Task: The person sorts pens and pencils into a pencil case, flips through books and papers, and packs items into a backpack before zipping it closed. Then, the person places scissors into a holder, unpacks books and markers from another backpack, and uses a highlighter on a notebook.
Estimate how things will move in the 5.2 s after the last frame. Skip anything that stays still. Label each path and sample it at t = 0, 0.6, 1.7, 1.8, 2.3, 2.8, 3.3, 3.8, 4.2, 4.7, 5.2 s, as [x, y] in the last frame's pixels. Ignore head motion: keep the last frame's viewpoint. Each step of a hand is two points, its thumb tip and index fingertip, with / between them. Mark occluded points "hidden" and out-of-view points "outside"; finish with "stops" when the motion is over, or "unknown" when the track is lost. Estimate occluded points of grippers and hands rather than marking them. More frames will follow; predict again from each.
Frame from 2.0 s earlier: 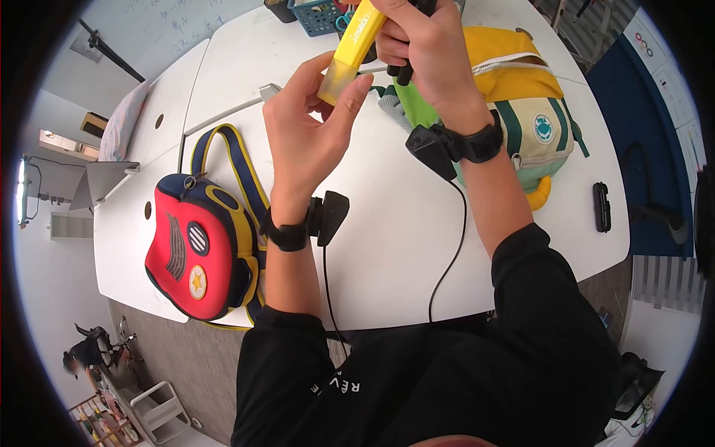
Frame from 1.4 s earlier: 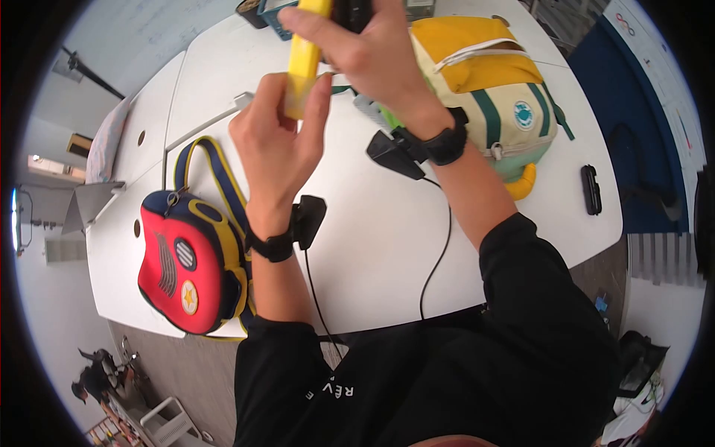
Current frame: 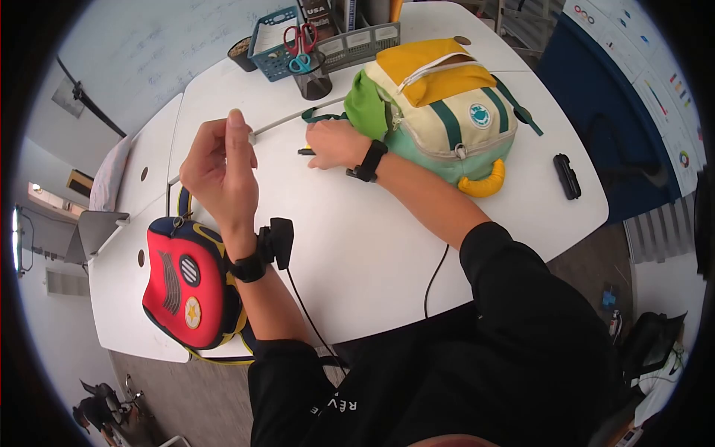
black pen: [307, 151] [324, 155] stops
green, cream and yellow backpack: [438, 112] [438, 112] [452, 116] [456, 116] [443, 113] [448, 114] [442, 121] [447, 114] [433, 113] [433, 114] [432, 120]
left hand: [235, 112]/[247, 128] [385, 148]/[386, 134] [401, 134]/[395, 135] [413, 151]/[406, 152] [462, 173]/[454, 173] [453, 168]/[449, 156] [446, 161]/[442, 153] [448, 144]/[445, 139] [448, 142]/[440, 138] [444, 125]/[431, 120] [429, 110]/[421, 105]
right hand: [317, 158]/[320, 143] [452, 158]/[448, 125] [479, 158]/[479, 153] [478, 157]/[478, 152] [471, 175]/[464, 162] [471, 172]/[467, 163] [476, 169]/[477, 167] [517, 126]/[520, 127] [516, 112]/[517, 114] [497, 88]/[495, 87] [487, 130]/[482, 123]

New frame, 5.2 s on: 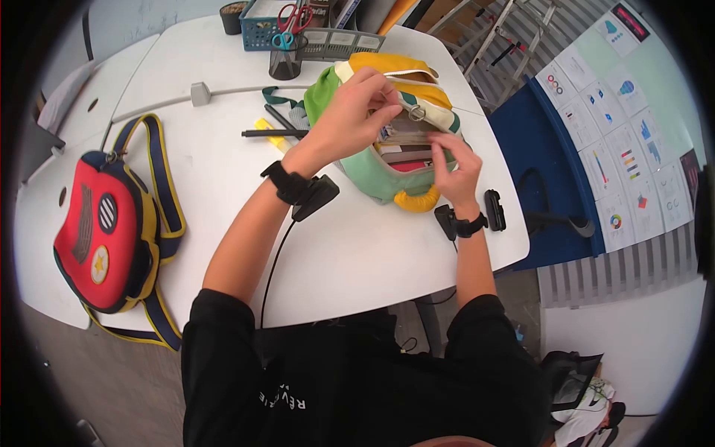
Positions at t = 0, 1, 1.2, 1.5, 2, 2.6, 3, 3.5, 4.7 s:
green, cream and yellow backpack: [391, 123] [412, 115] [415, 115] [409, 138] [417, 137] [427, 137] [439, 133] [430, 131] [413, 142]
purple spiral notebook: [404, 136] [436, 138] [408, 180] [312, 217] [328, 206] [369, 185] stops
orange and blue book: hidden [423, 130] [423, 130] [423, 130] [423, 130] [423, 130] [436, 125] [424, 141] [283, 207]
left hand: [396, 109]/[391, 102] [386, 169]/[407, 152] [319, 223]/[342, 205] [258, 278]/[267, 260] [291, 277]/[286, 251] [316, 239]/[318, 219] [411, 148]/[429, 126] [404, 165]/[424, 148] [260, 260]/[275, 239]
right hand: [438, 145]/[435, 138] [461, 80]/[463, 83] [449, 92]/[456, 88] [443, 102]/[456, 97] [452, 112]/[461, 111] [443, 103]/[456, 104] [455, 88]/[464, 91] [453, 89]/[463, 92] [443, 94]/[458, 99]

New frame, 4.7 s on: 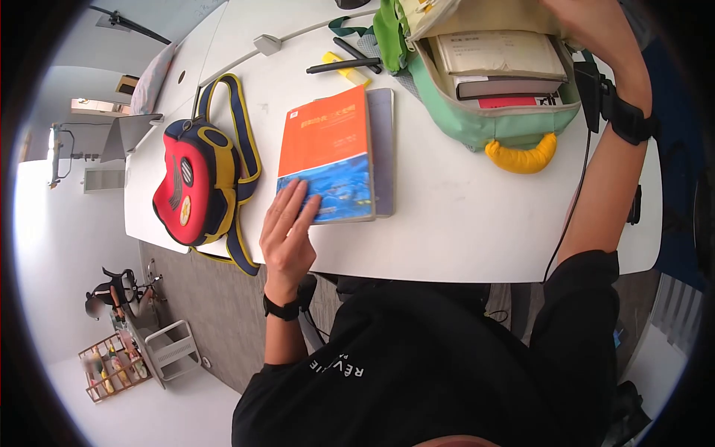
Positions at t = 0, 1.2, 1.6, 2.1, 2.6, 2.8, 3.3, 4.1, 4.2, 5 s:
green, cream and yellow backpack: [486, 65] [517, 65] [501, 32] [502, 66] [525, 72] [532, 68] [538, 74] [508, 75] [505, 73] [527, 73]
orange and blue book: [326, 156] [351, 145] [351, 145] [351, 145] [351, 145] hidden hidden hidden hidden hidden
worn white book: [497, 56] [540, 58] [519, 120] [357, 164] [413, 159] stops
grey and yellow book: [506, 86] [506, 86] [506, 86] [506, 86] [506, 86] [506, 86] [502, 59] [331, 167] [326, 167] [342, 195]
left hand: [301, 213]/[311, 194] [493, 78]/[520, 41] [436, 159]/[487, 136] [326, 230]/[342, 181] [380, 204]/[398, 150] [474, 116]/[477, 56] [460, 70]/[471, 34] [273, 238]/[278, 211] [274, 241]/[277, 213] [488, 117]/[488, 62]

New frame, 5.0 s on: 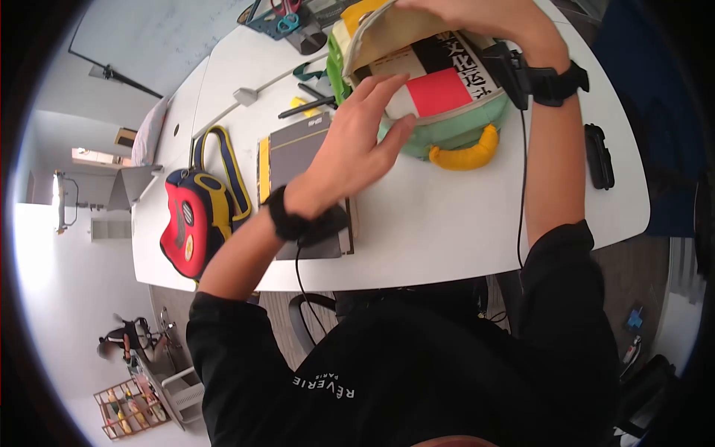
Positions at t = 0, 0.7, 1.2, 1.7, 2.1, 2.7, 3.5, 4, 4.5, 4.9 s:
green, cream and yellow backpack: [422, 76] [448, 83] [453, 84] [396, 42] [403, 91] [421, 128] [511, 118] [443, 176] stops
thick white book with red and black squares: [433, 78] [436, 86] [420, 54] [370, 130] [272, 217] [275, 195] [271, 201] [275, 196] [328, 163] [397, 128]
left hand: [404, 124]/[397, 78] [411, 92]/[410, 92] [367, 41]/[390, 45] [269, 141]/[307, 138] [204, 263]/[226, 237] [234, 238]/[253, 221] [229, 233]/[253, 215] [232, 230]/[251, 214] [285, 223]/[293, 178] [339, 221]/[327, 179]
right hand: [410, 2]/outside [406, 15]/[423, 7] outside [448, 11]/[441, 4] [501, 96]/[502, 91] [457, 189]/[430, 136] [504, 152]/[491, 116] [349, 186]/[353, 165] [390, 138]/[381, 148] [434, 115]/[423, 117]

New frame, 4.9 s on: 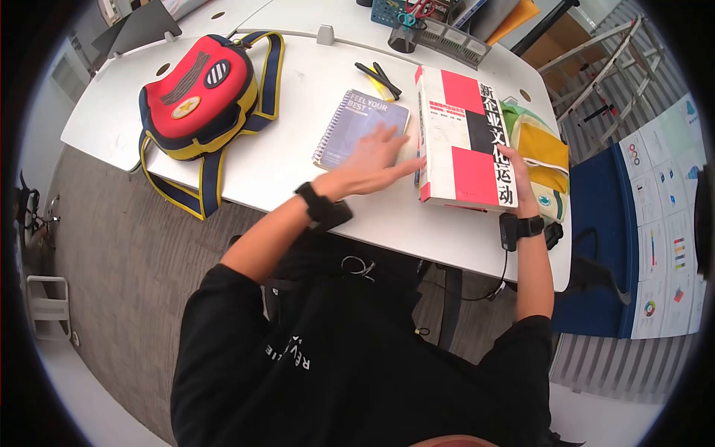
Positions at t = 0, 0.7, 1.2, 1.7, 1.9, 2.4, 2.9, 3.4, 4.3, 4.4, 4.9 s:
yellow highlighter: [380, 84] [380, 84] [380, 84] [380, 84] [380, 84] [402, 81] [403, 160] [437, 178] [436, 122] [440, 127] [380, 153]
purple spiral notebook: [360, 132] [331, 138] [340, 147] [340, 147] [340, 147] [340, 147] [340, 147] [340, 147] [342, 143] [344, 147] [337, 148]
thick white book with red and black squares: [465, 139] [397, 106] [397, 104] [482, 132] [480, 136] [483, 120] stops
translucent highlighter cap: [387, 95] [387, 95] [387, 95] [387, 95] [384, 107] [378, 140] [371, 179] [392, 195] [312, 151] [289, 147] [268, 157]
left hand: [416, 165]/[405, 135] [340, 188]/[330, 156] [364, 142]/[357, 119] [429, 162]/[438, 138] [378, 97]/[386, 90] [386, 83]/[391, 78] [384, 187]/[372, 167] [389, 213]/[380, 198] [335, 168]/[334, 155] [317, 161]/[317, 154] [297, 163]/[296, 148]
right hand: [500, 145]/[486, 143] [428, 117]/[425, 93] [450, 125]/[453, 99] [520, 173]/[529, 155] [476, 188]/[503, 147] [452, 170]/[459, 134] [416, 161]/[407, 183] [444, 158]/[428, 165] [419, 106]/[401, 109] [421, 110]/[404, 113] [362, 149]/[358, 150]

